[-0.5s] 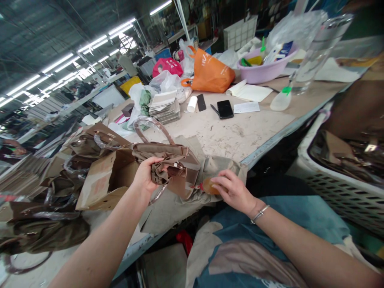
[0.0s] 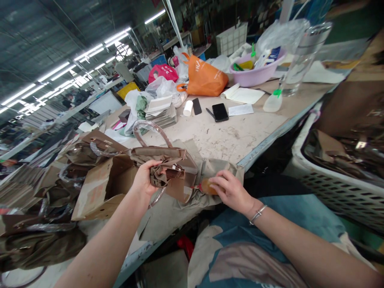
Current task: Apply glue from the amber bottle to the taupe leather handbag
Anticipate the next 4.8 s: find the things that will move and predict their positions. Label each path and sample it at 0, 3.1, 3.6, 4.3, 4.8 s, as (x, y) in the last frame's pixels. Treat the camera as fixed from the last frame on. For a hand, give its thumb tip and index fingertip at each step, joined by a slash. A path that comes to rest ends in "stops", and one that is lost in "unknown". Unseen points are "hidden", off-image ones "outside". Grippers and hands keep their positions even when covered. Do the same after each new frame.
taupe leather handbag: (170, 170) hidden hidden (177, 159) (177, 160)
amber glue bottle: (209, 186) (214, 174) (218, 156) (222, 141) (224, 140)
right hand: (215, 181)/(210, 179) (220, 169)/(216, 167) (225, 155)/(221, 151) (229, 138)/(226, 135) (230, 136)/(229, 134)

